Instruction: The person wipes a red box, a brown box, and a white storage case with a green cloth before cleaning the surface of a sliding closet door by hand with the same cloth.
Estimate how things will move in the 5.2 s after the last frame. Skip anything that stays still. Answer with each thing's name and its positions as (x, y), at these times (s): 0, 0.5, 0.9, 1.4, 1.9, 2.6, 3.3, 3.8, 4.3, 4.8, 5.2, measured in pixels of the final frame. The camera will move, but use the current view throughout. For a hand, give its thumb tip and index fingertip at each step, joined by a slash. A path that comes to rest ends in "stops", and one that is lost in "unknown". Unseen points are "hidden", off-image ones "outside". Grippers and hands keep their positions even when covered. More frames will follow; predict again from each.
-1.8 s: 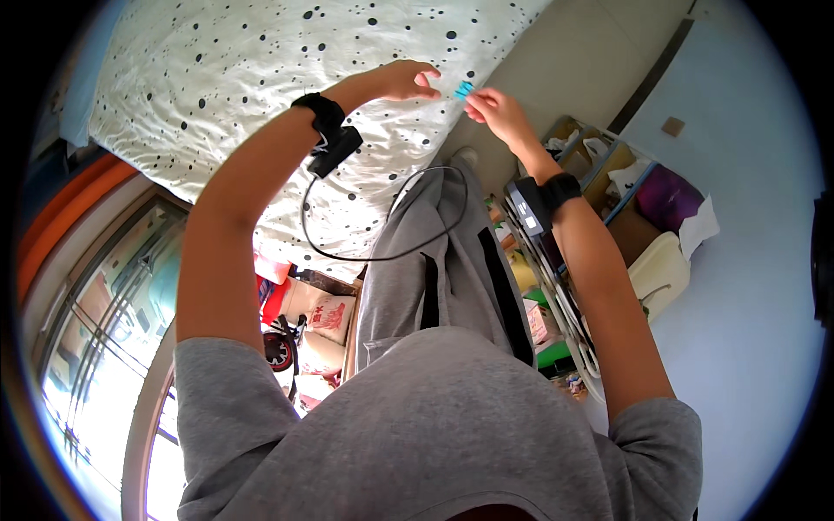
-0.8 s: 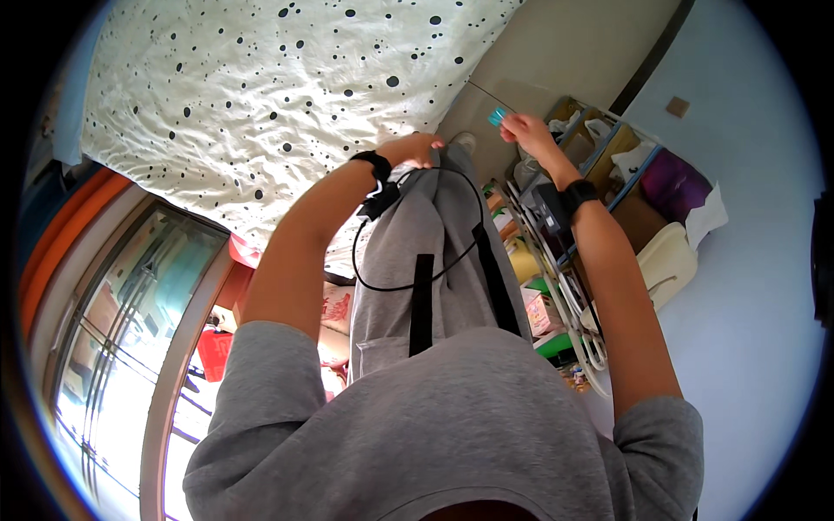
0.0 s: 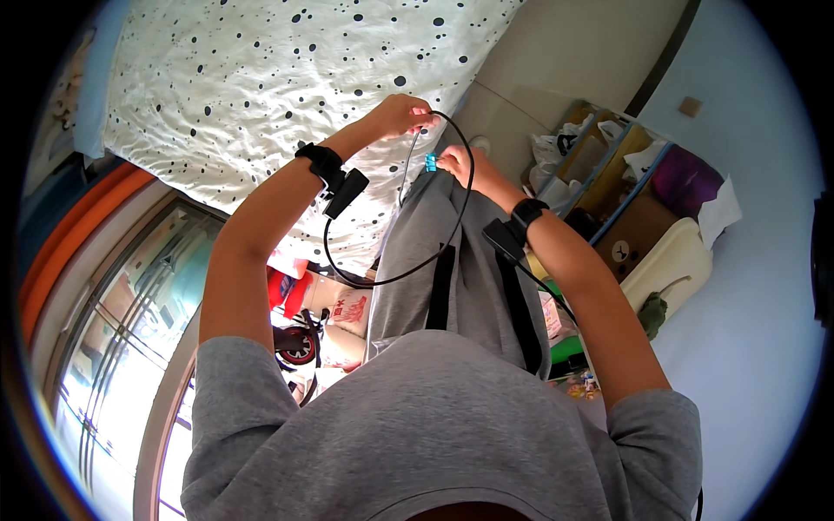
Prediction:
teal binder clip: (430, 163) (415, 149) (400, 128) hidden hidden (234, 490) (94, 341) (77, 361) (128, 418) (240, 516) (124, 400)
left hand: (439, 122)/(428, 126) (439, 119)/(430, 127) (419, 116)/(415, 113) (773, 301)/(766, 236) unknown
right hand: (439, 162)/(446, 162) (422, 155)/(428, 157) (411, 141)/(411, 137) (357, 115)/(338, 96) (183, 424)/(159, 409) outside (130, 473)/(122, 473) unknown

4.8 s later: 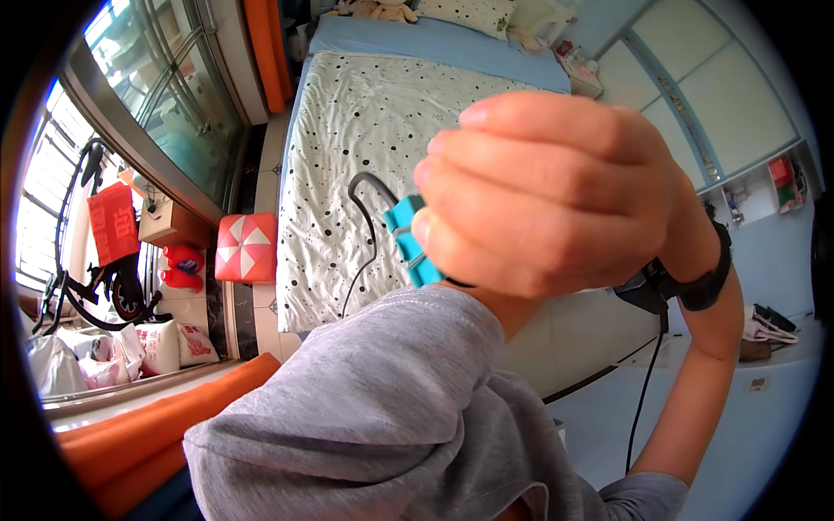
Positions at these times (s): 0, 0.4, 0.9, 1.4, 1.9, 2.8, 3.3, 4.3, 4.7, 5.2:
teal binder clip: (414, 241) (418, 165) (449, 311) (464, 389) stops
green cloth: (473, 496) (473, 496) (473, 496) (473, 496) (465, 487) (515, 487) (467, 481) (406, 461) (387, 468) (394, 463)
left hand: (574, 280)/(570, 273) (577, 291)/(575, 283) (551, 361)/(548, 354) (539, 388)/(537, 388) (499, 451)/(504, 456) (496, 451)/(499, 461) (501, 454)/(503, 458) outside outside outside
right hand: (459, 196)/(457, 196) (461, 164)/(443, 145) (609, 161)/(606, 130) (536, 417)/(541, 412) (454, 484)/(468, 495) (512, 478)/(513, 490) (469, 466)/(467, 480) (402, 451)/(414, 473) (384, 460)/(394, 482) (393, 460)/(401, 479)

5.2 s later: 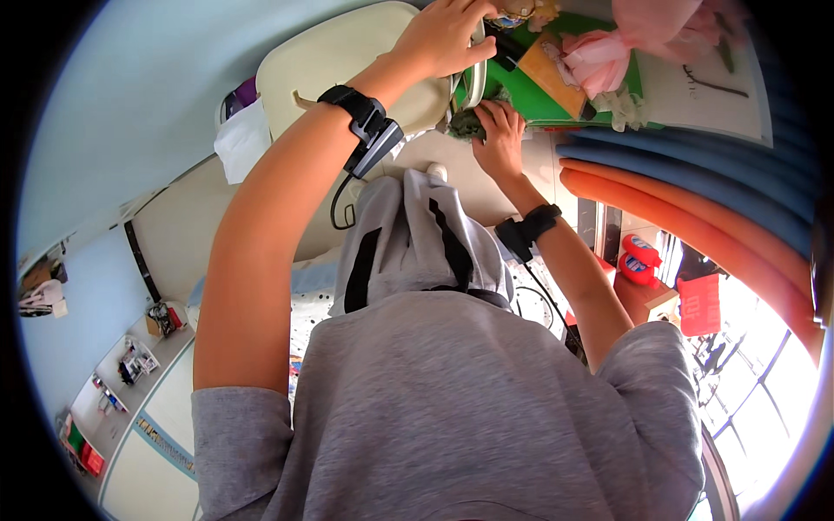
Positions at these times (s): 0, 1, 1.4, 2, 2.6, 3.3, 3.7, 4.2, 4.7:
teal binder clip: (406, 280) (406, 280) (406, 280) (406, 280) (320, 325) (139, 380) (173, 338) (189, 326) (174, 326)
green cloth: (474, 120) outside (347, 66) stops
left hand: (489, 43)/(494, 11) (240, 82)/(240, 79) unknown
right hand: (481, 136)/(474, 107) (431, 18)/outside (280, 210)/(267, 191) (209, 274)/(220, 273) (237, 245)/(230, 239) (201, 291)/(200, 286) (158, 329)/(164, 338) (188, 337)/(185, 332) (166, 329)/(171, 329)

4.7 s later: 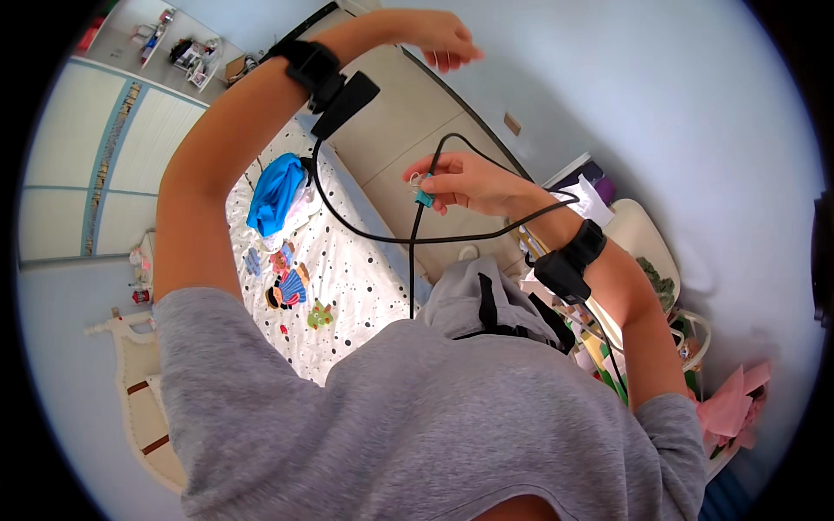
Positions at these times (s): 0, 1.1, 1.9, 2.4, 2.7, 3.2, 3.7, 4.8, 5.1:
teal binder clip: (425, 194) (478, 160) (469, 149) (483, 140) (440, 154) (317, 257) (356, 261) (459, 161) (444, 157)
left hand: (485, 58)/(455, 64) (482, 163)/(469, 154) (470, 158)/(463, 143) (487, 135)/(490, 134) (517, 33)/(512, 35) (756, 184)/(751, 175) (764, 244)/(763, 238) (454, 164)/(466, 151) (434, 159)/(434, 154)
right hand: (423, 186)/(407, 181) (531, 147)/(528, 113) (503, 145)/(501, 145) (479, 150)/(479, 143) (445, 157)/(438, 145) (333, 246)/(328, 243) (358, 231)/(350, 223) (467, 152)/(452, 169) (469, 155)/(445, 166)

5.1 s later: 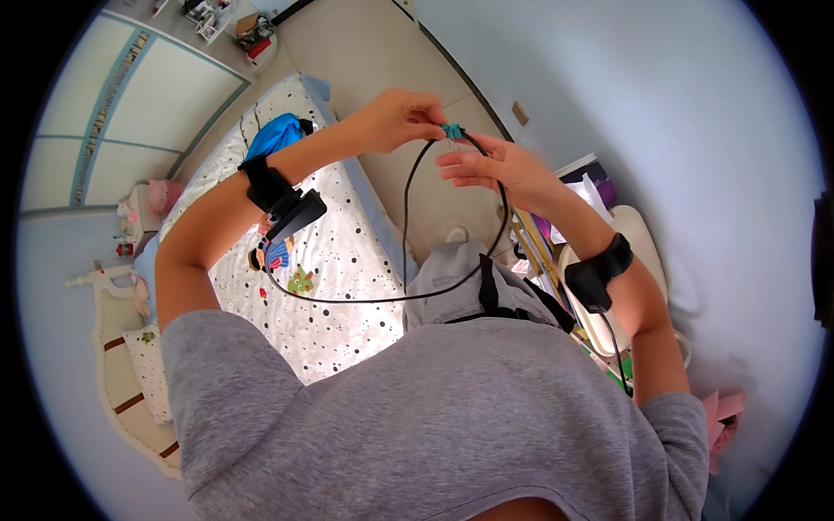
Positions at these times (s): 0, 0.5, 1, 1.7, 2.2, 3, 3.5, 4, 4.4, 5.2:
teal binder clip: (452, 132) (429, 142) (432, 135) (465, 121) (459, 111) (313, 248) (322, 297) (311, 269) (409, 333) (409, 333)
left hand: (439, 134)/(440, 128) (417, 151)/(411, 146) (421, 144)/(416, 137) (454, 122)/(458, 114) (455, 112)/(454, 109) (534, 22)/(530, 24) (530, 37)/(523, 42) (525, 47)/(520, 50) (497, 113)/(499, 106) (569, 174)/(553, 174)
right hand: (478, 134)/(450, 143) (500, 123)/(494, 146) (476, 143)/(479, 164) (495, 126)/(474, 144) (467, 129)/(475, 114) (317, 261)/(302, 239) (300, 306)/(298, 286) (313, 285)/(262, 240) (572, 244)/(564, 231) (616, 290)/(641, 290)

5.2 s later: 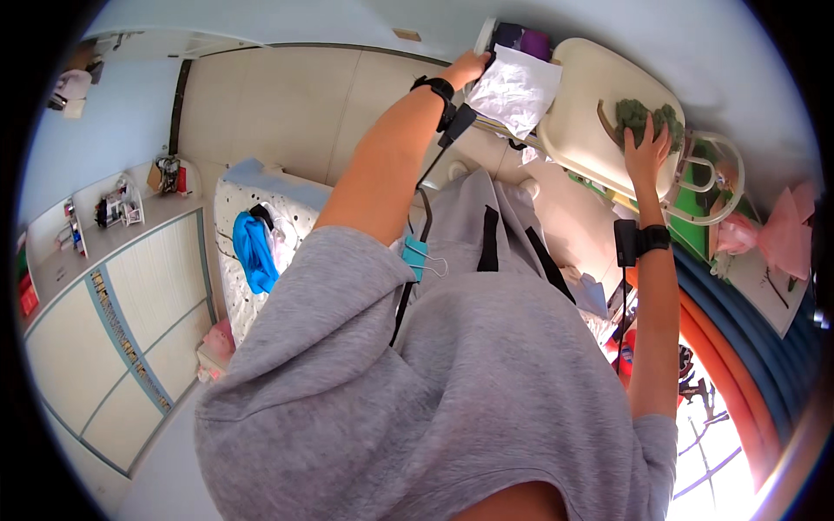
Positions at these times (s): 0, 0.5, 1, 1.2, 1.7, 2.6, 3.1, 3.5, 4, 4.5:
green cloth: (648, 124) (618, 102) (624, 70) (654, 93) (609, 155) (666, 156) (677, 158) (746, 196) (680, 108) (605, 67)
left hand: (492, 52)/(479, 62) (592, 58)/(584, 41) (588, 88)/(586, 61) (586, 86)/(585, 58) (594, 87)/(594, 61) (591, 91)/(595, 67) (578, 86)/(586, 63) (581, 86)/(588, 62) (585, 88)/(589, 65) (574, 80)/(569, 59)
right hand: (625, 129)/(649, 113) (599, 119)/(605, 98) (597, 66)/(608, 52) (640, 93)/(650, 82) (563, 179)/(572, 151) (647, 152)/(671, 144) (646, 160)/(669, 149) (721, 208)/(747, 191) (681, 121)/(688, 98) (598, 82)/(601, 53)

